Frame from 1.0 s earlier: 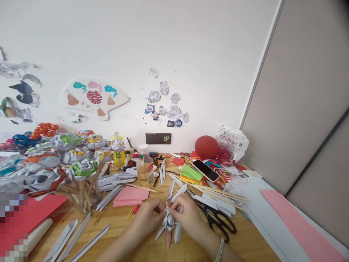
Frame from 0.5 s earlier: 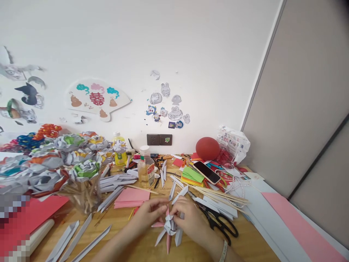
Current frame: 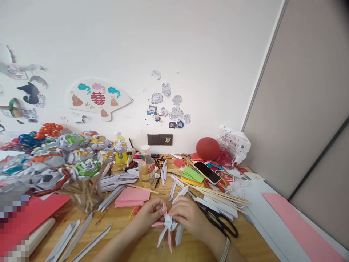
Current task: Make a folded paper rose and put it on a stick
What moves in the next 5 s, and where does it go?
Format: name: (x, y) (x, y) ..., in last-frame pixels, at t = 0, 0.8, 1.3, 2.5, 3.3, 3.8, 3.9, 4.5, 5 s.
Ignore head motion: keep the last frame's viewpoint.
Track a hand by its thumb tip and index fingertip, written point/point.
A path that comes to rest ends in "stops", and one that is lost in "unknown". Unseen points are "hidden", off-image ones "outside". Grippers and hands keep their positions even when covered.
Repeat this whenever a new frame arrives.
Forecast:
pink and white folded paper rose: (170, 223) (169, 228) (169, 229) (171, 210) (171, 212) (170, 215) (171, 214) (171, 217) (170, 219)
left hand: (168, 207)/(164, 212) (169, 212)/(166, 215) (169, 211)/(166, 215) (170, 204)/(167, 201) (170, 205)/(172, 201) (170, 203)/(173, 206) (170, 203)/(171, 207) (173, 208)/(175, 207) (175, 207)/(174, 208)
right hand: (169, 217)/(166, 222) (167, 227)/(165, 228) (168, 221)/(166, 230) (175, 200)/(175, 199) (174, 202)/(172, 201) (173, 205)/(176, 205) (174, 204)/(176, 204) (173, 206)/(174, 205) (172, 208)/(172, 205)

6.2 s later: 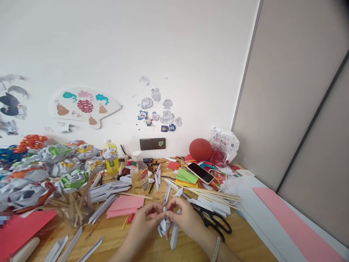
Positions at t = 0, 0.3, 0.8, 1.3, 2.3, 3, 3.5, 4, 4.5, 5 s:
pink and white folded paper rose: (165, 224) (165, 225) (166, 226) (165, 229) (159, 225) (158, 225) (160, 224) (157, 221) (163, 213) (167, 216)
left hand: (168, 212)/(164, 214) (168, 213)/(161, 215) (166, 217)/(164, 220) (164, 217)/(159, 225) (162, 204)/(156, 216) (160, 203)/(155, 215) (160, 204)/(155, 217) (159, 203)/(156, 216) (158, 202)/(159, 209) (161, 210)/(162, 200)
right hand: (168, 213)/(167, 210) (167, 215)/(168, 212) (167, 214)/(168, 214) (169, 216)/(167, 222) (163, 216)/(158, 218) (164, 225)/(155, 220) (156, 233)/(156, 219) (155, 229)/(155, 205) (168, 206)/(166, 204) (169, 207)/(169, 197)

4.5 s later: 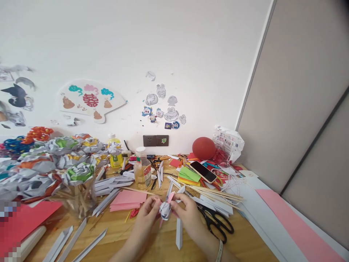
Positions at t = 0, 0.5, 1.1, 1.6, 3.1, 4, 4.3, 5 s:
pink and white folded paper rose: (165, 210) (170, 212) (168, 215) (168, 217) (167, 232) (166, 233) (161, 233) (158, 222)
left hand: (162, 199)/(161, 205) (163, 207)/(164, 196) (168, 206)/(168, 203) (167, 207)/(168, 208) (170, 216)/(168, 219) (165, 216)/(164, 221) (166, 212)/(162, 220) (160, 201)/(157, 210)
right hand: (171, 202)/(169, 200) (171, 204)/(172, 194) (170, 207)/(168, 202) (170, 208)/(170, 204) (167, 221)/(170, 215) (169, 220)/(167, 226) (166, 219)/(161, 225) (162, 220)/(156, 224)

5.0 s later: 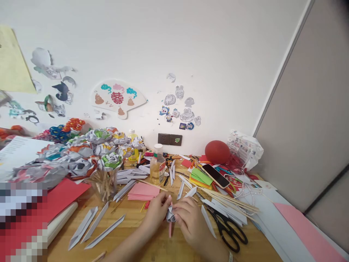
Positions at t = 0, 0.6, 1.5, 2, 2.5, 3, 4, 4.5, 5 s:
pink and white folded paper rose: (171, 215) (174, 220) (172, 205) (178, 201) (178, 198) (177, 199) (174, 201) (172, 202) (171, 205)
left hand: (174, 197)/(171, 204) (174, 201)/(170, 209) (171, 189)/(170, 190) (180, 205)/(181, 194) (174, 197)/(174, 190) (176, 198)/(173, 201) (177, 198)/(174, 195) (176, 202)/(176, 197) (179, 199)/(174, 207)
right hand: (176, 214)/(170, 217) (177, 213)/(174, 219) (178, 211)/(174, 199) (183, 204)/(176, 196) (184, 198)/(181, 199) (182, 204)/(179, 206) (182, 208)/(177, 211) (182, 210)/(176, 212) (178, 212)/(174, 218)

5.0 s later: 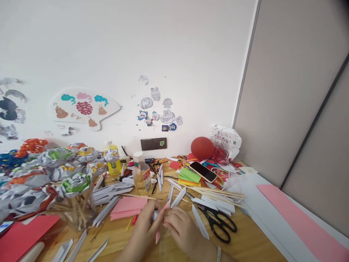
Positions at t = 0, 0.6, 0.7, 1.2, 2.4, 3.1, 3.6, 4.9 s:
pink and white folded paper rose: (158, 216) (166, 203) (166, 204) (168, 214) (165, 209) (167, 209) (167, 211) (169, 216)
folded white paper strip: (179, 197) (179, 197) (179, 197) (179, 197) (179, 197) (179, 200) hidden (168, 205)
left hand: (165, 208)/(162, 217) (160, 208)/(161, 194) (161, 209)/(165, 198) (167, 214)/(172, 215) (165, 212)/(167, 203) (161, 213)/(168, 202) (162, 216)/(165, 204) (163, 218)/(172, 208)
right hand: (166, 222)/(162, 229) (175, 203)/(172, 204) (175, 205)/(172, 206) (173, 212)/(168, 218) (185, 194)/(181, 197) (187, 196)/(182, 199) (180, 203)/(170, 199) (173, 213)/(175, 211)

